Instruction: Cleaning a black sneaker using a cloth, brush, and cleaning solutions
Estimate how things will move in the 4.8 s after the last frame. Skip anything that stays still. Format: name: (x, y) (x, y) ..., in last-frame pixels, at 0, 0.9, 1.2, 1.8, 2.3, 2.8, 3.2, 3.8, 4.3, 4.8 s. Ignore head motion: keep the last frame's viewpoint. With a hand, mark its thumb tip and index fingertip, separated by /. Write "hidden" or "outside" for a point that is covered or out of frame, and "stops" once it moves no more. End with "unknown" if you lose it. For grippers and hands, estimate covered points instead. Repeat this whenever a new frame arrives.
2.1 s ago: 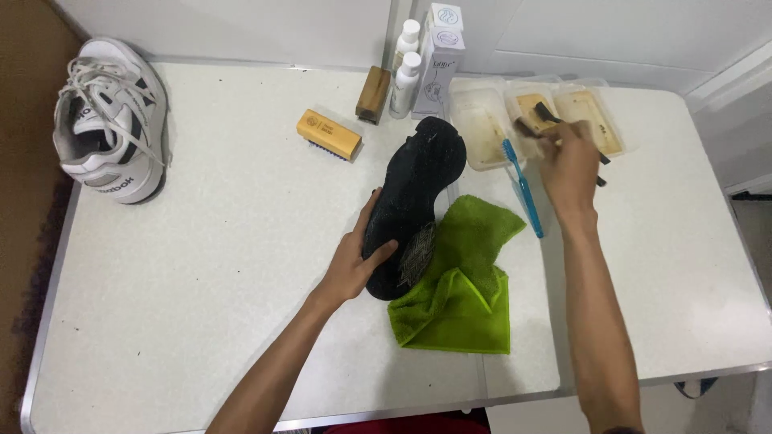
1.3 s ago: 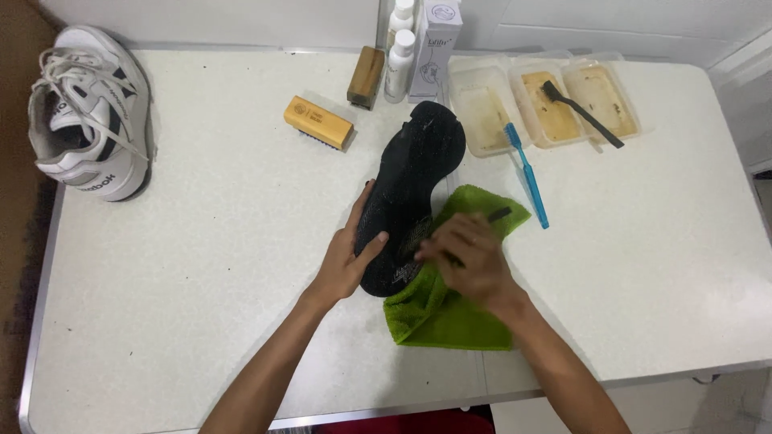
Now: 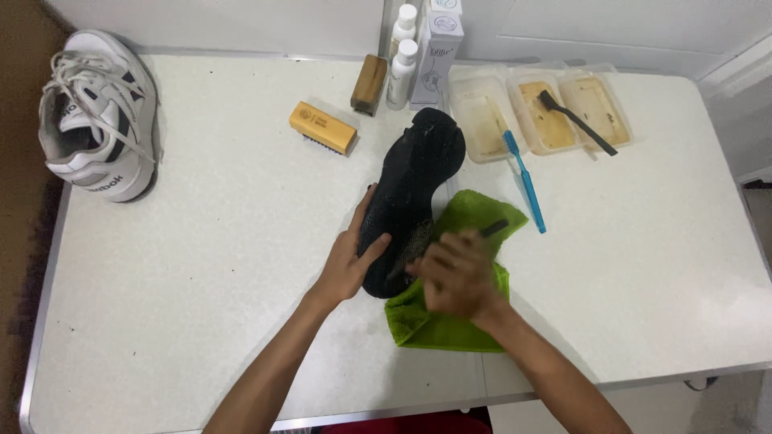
black long-handled brush: (452, 248) (466, 237) (445, 264) (464, 246) (451, 258) (467, 251) (460, 258) (502, 229) (461, 247) (470, 245)
right hand: (419, 256)/(429, 277) (435, 239)/(442, 263) (411, 277)/(423, 289) (421, 245)/(438, 263) (397, 263)/(423, 278) (434, 251)/(442, 267) (422, 259)/(435, 282) (480, 214)/(487, 249) (428, 234)/(442, 267) (436, 232)/(451, 266)

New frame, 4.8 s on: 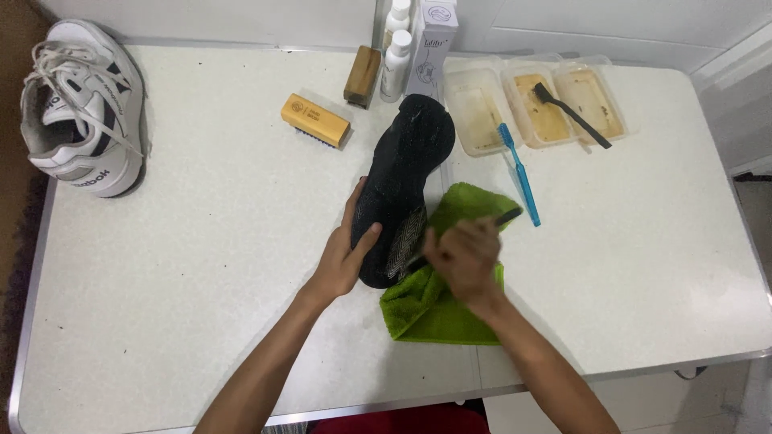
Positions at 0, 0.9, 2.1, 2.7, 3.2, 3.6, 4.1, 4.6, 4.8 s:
black long-handled brush: (464, 239) (457, 248) (447, 257) (451, 253) (459, 248) (459, 248) (458, 248) (454, 250) (459, 246)
right hand: (430, 226)/(446, 260) (412, 242)/(427, 264) (402, 252)/(420, 278) (405, 247)/(423, 273) (411, 241)/(428, 268) (412, 240)/(428, 266) (411, 243)/(426, 266) (390, 263)/(426, 270) (398, 246)/(429, 266)

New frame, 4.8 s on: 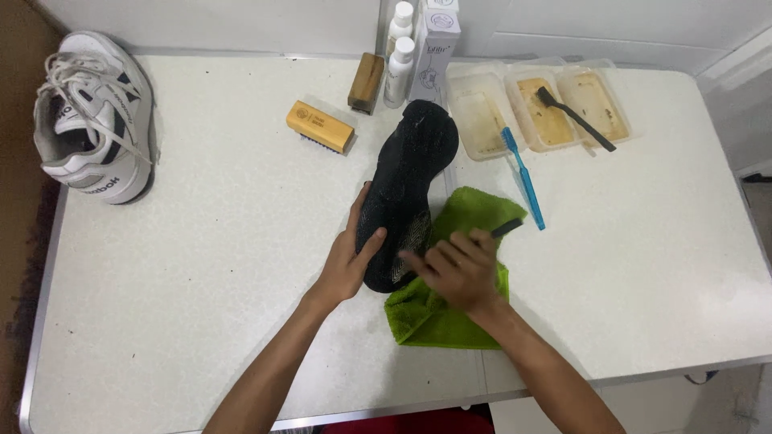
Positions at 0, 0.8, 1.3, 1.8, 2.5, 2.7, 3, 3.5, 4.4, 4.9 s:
black long-handled brush: (463, 250) (458, 256) (457, 258) (460, 255) (456, 251) (454, 251) (540, 188) (545, 163) (537, 168) (537, 168)
green microfiber cloth: (448, 305) (448, 305) (448, 305) (448, 305) (448, 305) (448, 305) (448, 305) (448, 305) (448, 305) (459, 280)
right hand: (402, 250)/(433, 270) (419, 249)/(427, 275) (417, 249)/(423, 276) (418, 245)/(424, 274) (408, 242)/(423, 270) (406, 245)/(427, 270) (532, 173)/(526, 175) (539, 170)/(542, 148) (472, 207)/(482, 201) (465, 216)/(476, 196)

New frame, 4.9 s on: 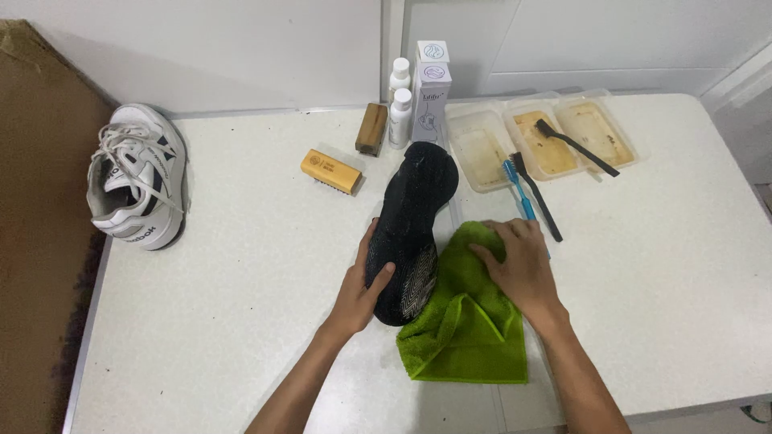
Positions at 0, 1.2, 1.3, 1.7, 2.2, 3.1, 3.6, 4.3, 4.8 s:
green microfiber cloth: (467, 310) (461, 308) (461, 310) (454, 320) (448, 334) (471, 329) (464, 321) (449, 351) (472, 332)
right hand: (471, 246)/(482, 226) (466, 221)/(463, 214) (464, 218)/(459, 211) (439, 237)/(434, 228) (423, 263)/(412, 261) (394, 344)/(407, 357) (493, 228)/(477, 231) (406, 293)/(403, 290) (383, 343)/(387, 338)

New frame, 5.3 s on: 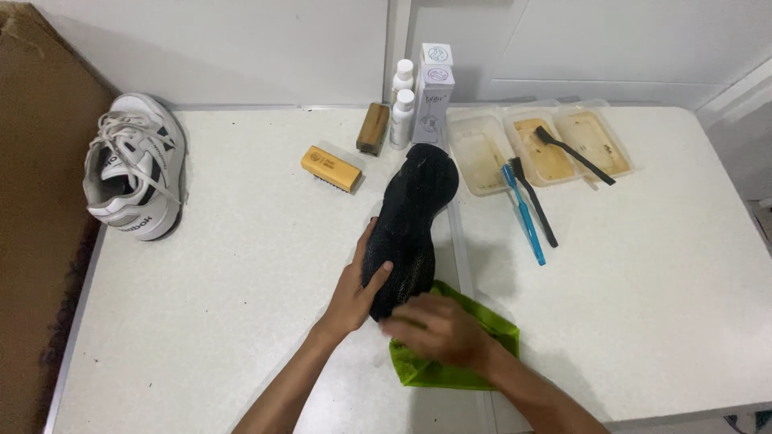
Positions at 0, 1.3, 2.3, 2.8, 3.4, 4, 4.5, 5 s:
black long-handled brush: (534, 203) (536, 201) (567, 189) (493, 240) (478, 253) (473, 251) (478, 245) (473, 250)
green microfiber cloth: (458, 350) (465, 322) stops
right hand: (395, 323)/(385, 327) (533, 219)/(538, 216) (598, 195)/(589, 189) (521, 225)/(505, 232) (484, 238)/(465, 245) (475, 244)/(467, 251) (461, 256)/(475, 247) (457, 264)/(470, 252)

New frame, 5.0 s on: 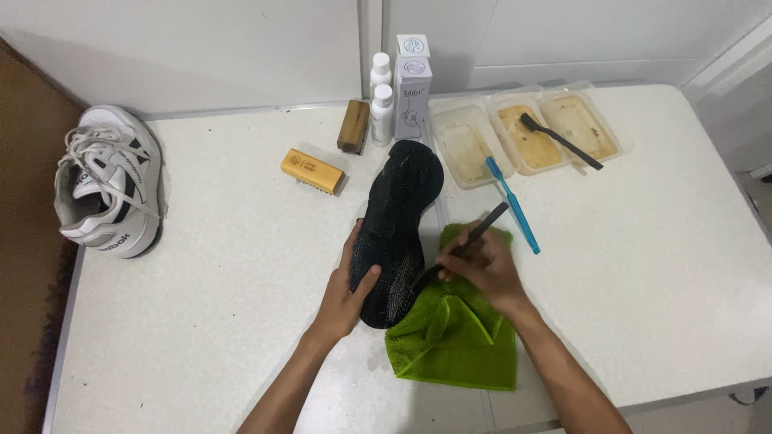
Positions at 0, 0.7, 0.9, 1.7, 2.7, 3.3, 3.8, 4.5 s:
black long-handled brush: (461, 246) (464, 243) (462, 243) (459, 247) (456, 246) (474, 237) (462, 245) (462, 245)
right hand: (447, 260)/(459, 247) (451, 250)/(453, 245) (450, 252)/(453, 247) (458, 243)/(446, 253) (453, 244)/(444, 254) (471, 232)/(462, 241) (457, 244)/(452, 250) (459, 244)/(451, 253)

